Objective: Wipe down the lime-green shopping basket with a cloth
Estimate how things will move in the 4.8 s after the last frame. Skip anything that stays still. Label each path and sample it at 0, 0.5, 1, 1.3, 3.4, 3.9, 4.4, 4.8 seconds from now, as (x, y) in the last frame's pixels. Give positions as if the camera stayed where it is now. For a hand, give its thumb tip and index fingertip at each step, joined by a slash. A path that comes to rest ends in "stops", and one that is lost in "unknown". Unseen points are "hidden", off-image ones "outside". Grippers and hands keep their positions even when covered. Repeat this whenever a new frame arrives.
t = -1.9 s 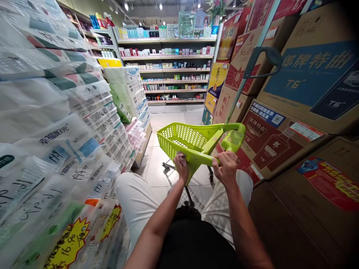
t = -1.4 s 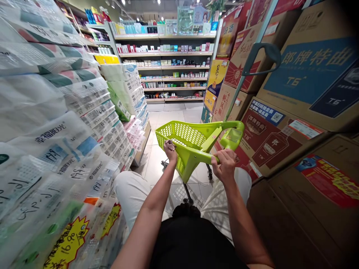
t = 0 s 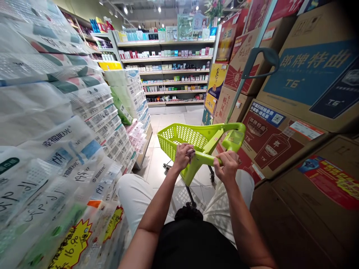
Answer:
small pinkish-grey cloth: (190, 152) (186, 160) (186, 165) (188, 162) (182, 160) (179, 161) (188, 158) (197, 155)
left hand: (190, 149)/(193, 149) (189, 161)/(188, 162) (188, 164)/(189, 163) (189, 165)/(190, 162) (183, 160)/(178, 159) (181, 159)/(180, 159) unknown
right hand: (216, 158)/(215, 161) (216, 157)/(216, 161) (216, 158)/(216, 161) (217, 157)/(217, 161) (230, 156)/(226, 156) (208, 159)/(207, 150) (209, 158)/(209, 152) (215, 160)/(212, 152)

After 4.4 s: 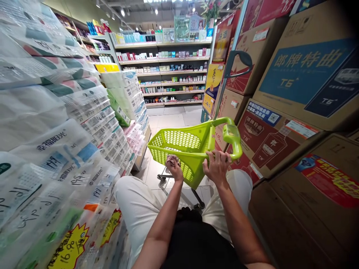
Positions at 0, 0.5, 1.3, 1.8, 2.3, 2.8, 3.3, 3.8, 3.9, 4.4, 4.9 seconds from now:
small pinkish-grey cloth: (185, 159) (195, 156) (196, 155) (187, 156) (167, 154) (153, 152) (154, 153) (152, 155) (149, 156) (163, 160) (193, 164)
right hand: (206, 158)/(206, 153) (213, 160)/(209, 153) (219, 161)/(214, 152) (206, 161)/(201, 153) (191, 161)/(187, 154) (180, 160)/(177, 156) (180, 161)/(177, 156) (173, 161)/(170, 154) (174, 161)/(171, 154) (186, 157)/(183, 151) (204, 156)/(201, 150)

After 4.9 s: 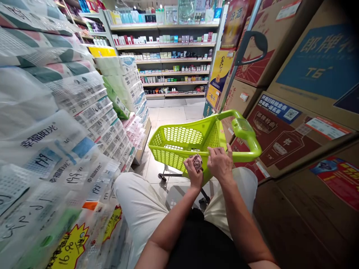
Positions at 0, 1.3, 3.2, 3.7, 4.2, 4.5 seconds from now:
lime-green shopping cart: (195, 144) (195, 145) (188, 142) stops
small pinkish-grey cloth: (197, 162) (190, 166) hidden hidden hidden (185, 153)
left hand: (192, 165)/(191, 157) (191, 166)/(193, 164) unknown
right hand: (210, 155)/(208, 149) (212, 154)/(209, 148) (181, 148)/(183, 150) (187, 146)/(187, 148) (194, 148)/(190, 146) (201, 150)/(193, 145)

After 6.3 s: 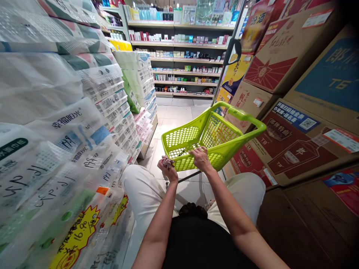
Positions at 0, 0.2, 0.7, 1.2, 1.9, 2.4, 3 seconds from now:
small pinkish-grey cloth: (168, 163) (173, 167) (177, 163) (180, 165) (177, 155) (185, 163) (183, 169)
left hand: (169, 164)/(168, 162) (173, 168)/(171, 163) (173, 161)/(174, 156) (176, 163)/(178, 158) (173, 156)/(175, 153) (188, 166)/(189, 163) (181, 169)/(181, 163)
right hand: (196, 157)/(189, 155) (192, 161)/(185, 158) (195, 164)/(187, 162) (196, 166)/(190, 165) (197, 168)/(191, 166) (204, 166)/(197, 156) (199, 167)/(193, 166)

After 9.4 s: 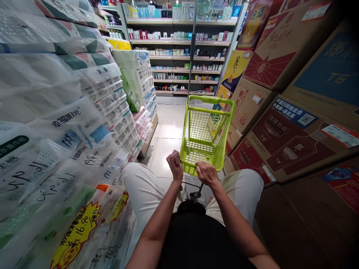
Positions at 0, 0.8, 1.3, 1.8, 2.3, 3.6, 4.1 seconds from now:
lime-green shopping cart: (205, 137) (207, 139) (207, 139) (206, 138) (206, 137) (198, 138) (197, 138)
small pinkish-grey cloth: hidden (190, 159) (199, 162) (198, 166) (188, 148) hidden hidden
right hand: (197, 167)/(195, 168) (227, 166)/(217, 164) (230, 165)/(219, 162) unknown

